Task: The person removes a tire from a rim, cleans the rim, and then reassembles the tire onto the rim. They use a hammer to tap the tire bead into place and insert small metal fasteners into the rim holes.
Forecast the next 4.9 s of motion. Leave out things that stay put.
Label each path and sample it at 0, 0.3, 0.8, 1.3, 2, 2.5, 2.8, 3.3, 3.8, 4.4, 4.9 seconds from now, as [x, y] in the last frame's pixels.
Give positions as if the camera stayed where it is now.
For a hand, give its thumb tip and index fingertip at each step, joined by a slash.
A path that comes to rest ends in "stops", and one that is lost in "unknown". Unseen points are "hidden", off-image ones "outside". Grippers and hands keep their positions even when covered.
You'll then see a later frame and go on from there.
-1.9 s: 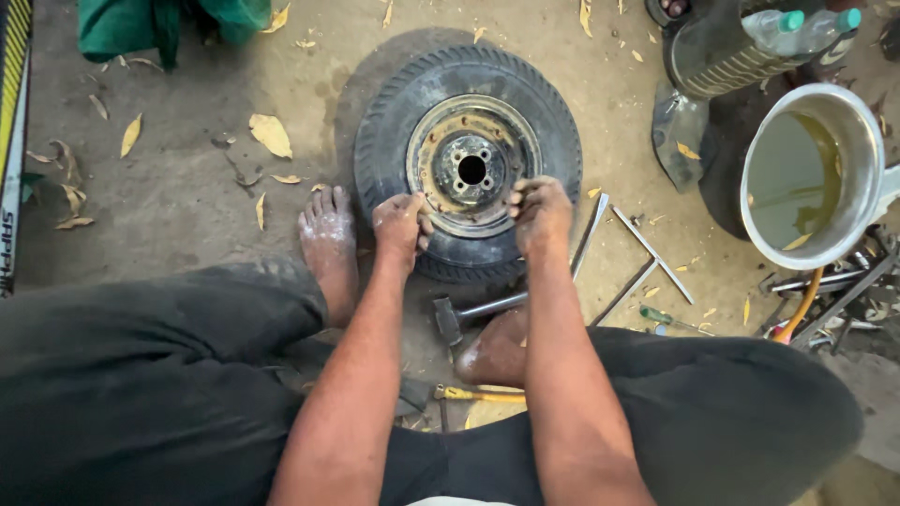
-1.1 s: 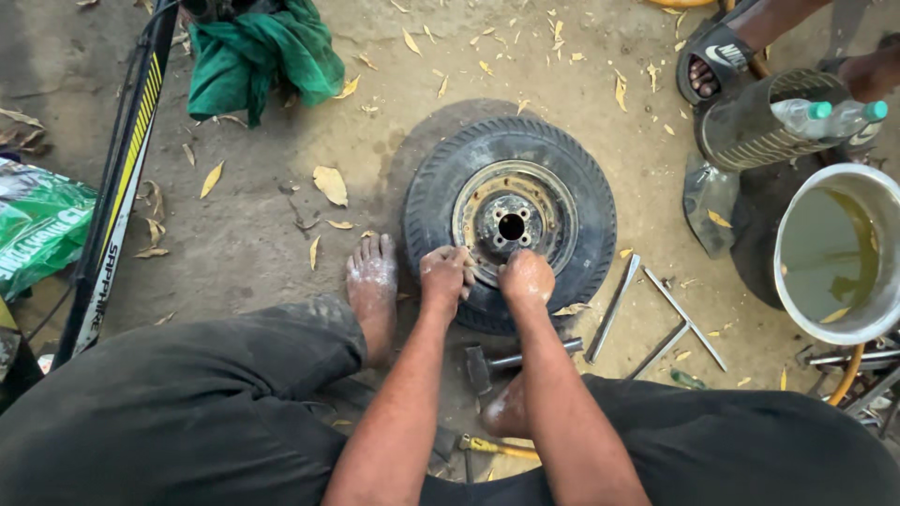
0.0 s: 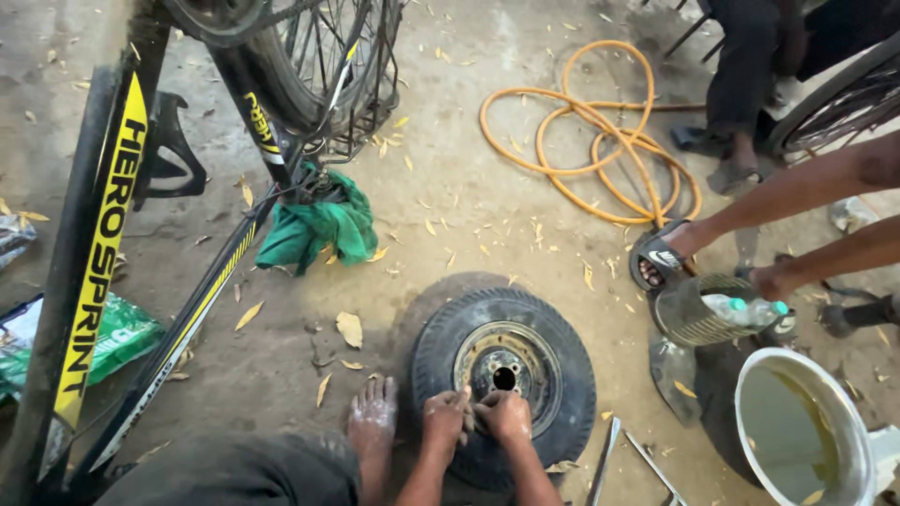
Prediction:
left hand: [470, 380]/[474, 404] [469, 379]/[473, 403] [452, 372]/[469, 402] [452, 374]/[467, 405] [452, 378]/[466, 405] [452, 383]/[464, 407] [455, 387]/[463, 408] [454, 391]/[461, 411] stops
right hand: [474, 405]/[483, 402] [470, 400]/[485, 408] [457, 397]/[454, 389] [476, 397]/[480, 392] [475, 399]/[479, 399] [475, 397]/[476, 394] [477, 396]/[481, 397] [474, 396]/[482, 398] [474, 393]/[483, 397] [471, 391]/[483, 404] [474, 390]/[489, 402]

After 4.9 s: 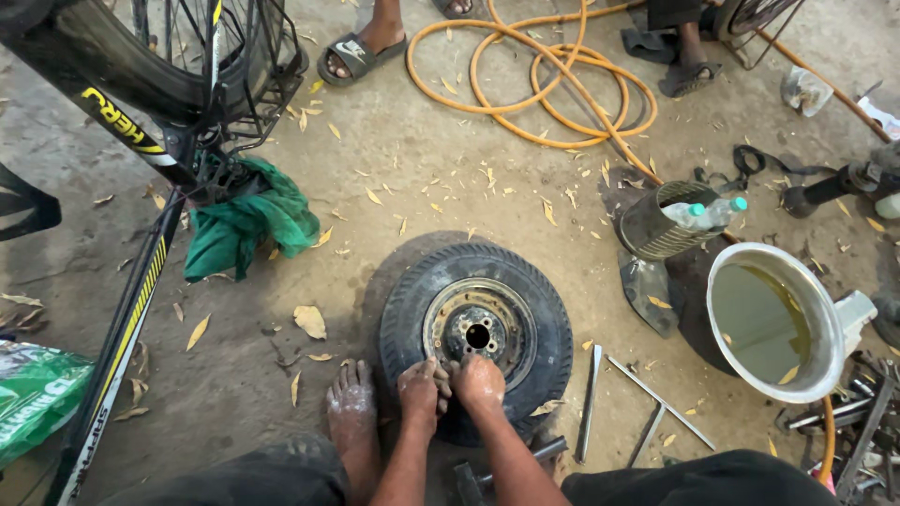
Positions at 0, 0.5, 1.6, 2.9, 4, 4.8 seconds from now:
left hand: [431, 359]/[442, 376] [427, 356]/[438, 373] [427, 352]/[438, 370] [434, 358]/[443, 378] [432, 353]/[443, 373] [421, 343]/[443, 366]
right hand: [445, 353]/[462, 361] [447, 356]/[464, 366] [456, 344]/[451, 336] [508, 348]/[502, 349] [490, 371]/[493, 371] [433, 373]/[436, 368]

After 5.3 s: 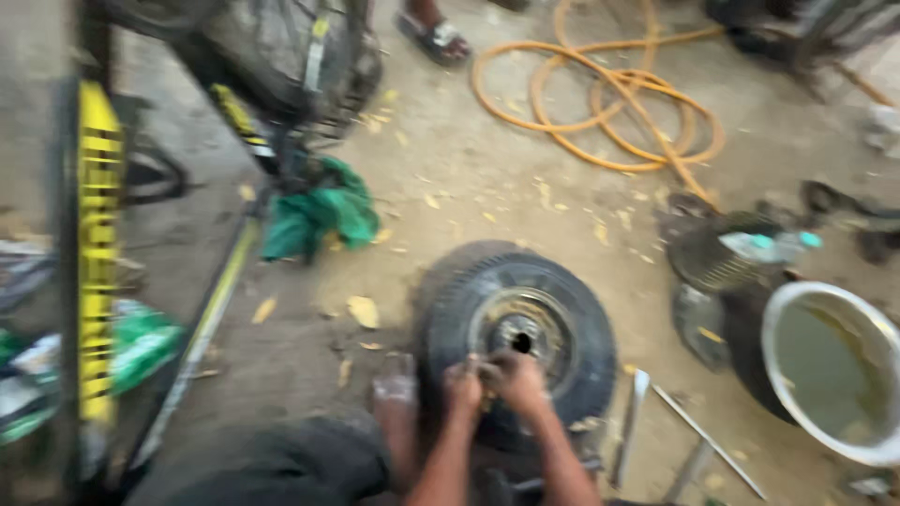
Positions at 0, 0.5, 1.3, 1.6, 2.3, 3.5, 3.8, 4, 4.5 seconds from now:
left hand: [471, 341]/[484, 357] [480, 350]/[490, 367] [482, 350]/[495, 369] [481, 350]/[493, 369] [480, 351]/[492, 370] [479, 359]/[489, 375] stops
right hand: [486, 366]/[490, 361] [526, 378]/[532, 375] [530, 380]/[538, 380] [527, 380]/[541, 379] [521, 382]/[538, 380] [515, 380]/[539, 380] [514, 380]/[539, 381] [514, 379]/[538, 381] [514, 377]/[536, 374]

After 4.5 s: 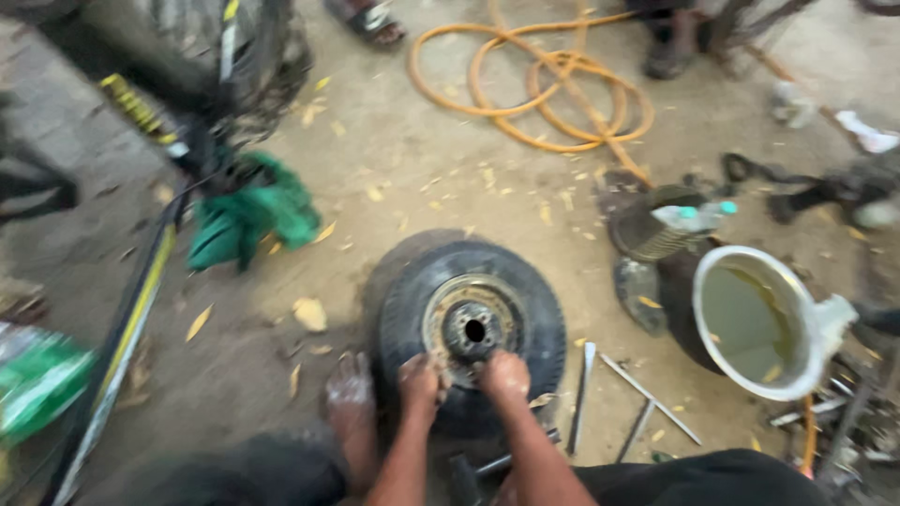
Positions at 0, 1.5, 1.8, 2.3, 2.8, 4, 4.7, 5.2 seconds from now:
left hand: [431, 351]/[442, 364] [429, 341]/[440, 358] [428, 350]/[439, 365] [429, 351]/[438, 365] [429, 349]/[439, 365] [439, 349]/[449, 360] [499, 356]/[503, 353] [489, 351]/[489, 346]
right hand: [469, 364]/[489, 358] [475, 359]/[493, 352] [474, 362]/[492, 358] [476, 359]/[491, 356] [491, 340]/[489, 333] [508, 351]/[510, 349] [596, 314]/[604, 306] [689, 288]/[695, 292]

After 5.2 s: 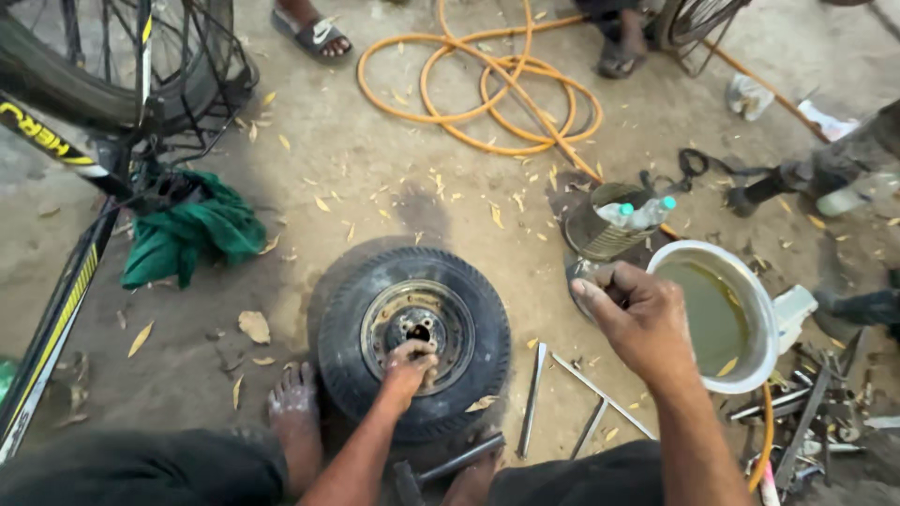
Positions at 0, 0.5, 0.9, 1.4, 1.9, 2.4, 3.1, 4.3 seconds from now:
right hand: [585, 285]/[594, 289] [625, 282]/[639, 303] [609, 272]/[623, 281] [586, 271]/[600, 274] [585, 269]/[596, 274] [590, 271]/[601, 276] [610, 273]/[625, 281] [613, 276]/[626, 280]

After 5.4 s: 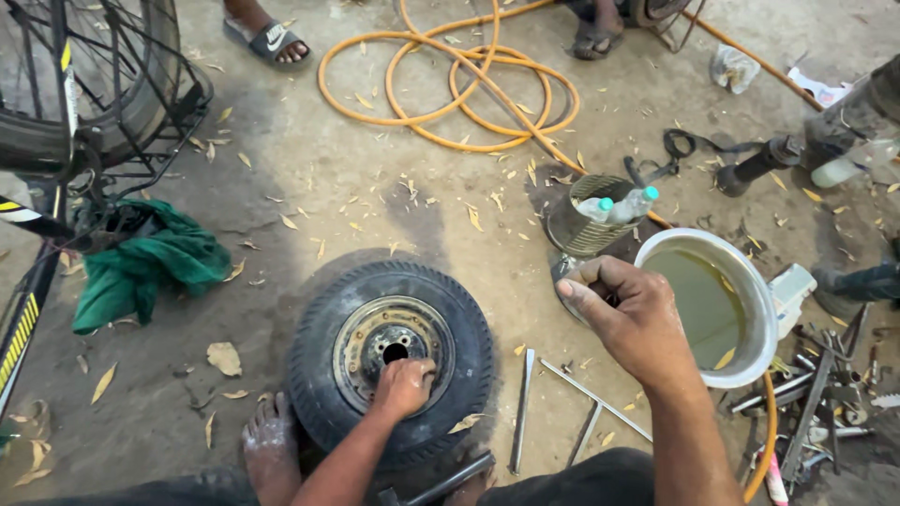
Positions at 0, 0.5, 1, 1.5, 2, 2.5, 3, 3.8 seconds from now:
small metal nut: hidden hidden hidden hidden [545, 286] [494, 301] [434, 339] [429, 348]
left hand: [431, 376]/[431, 371] [425, 381]/[433, 368] [427, 379]/[431, 370] [426, 376]/[433, 371] [430, 375]/[435, 370] [504, 314]/[501, 296] [442, 338]/[440, 335] [430, 349]/[430, 345]
right hand: [565, 290]/[572, 287] [561, 290]/[572, 289] [562, 291]/[574, 292] [579, 299]/[569, 290] [552, 295]/[541, 282] [503, 301]/[503, 299] [579, 250]/[584, 260] [536, 260]/[562, 271]

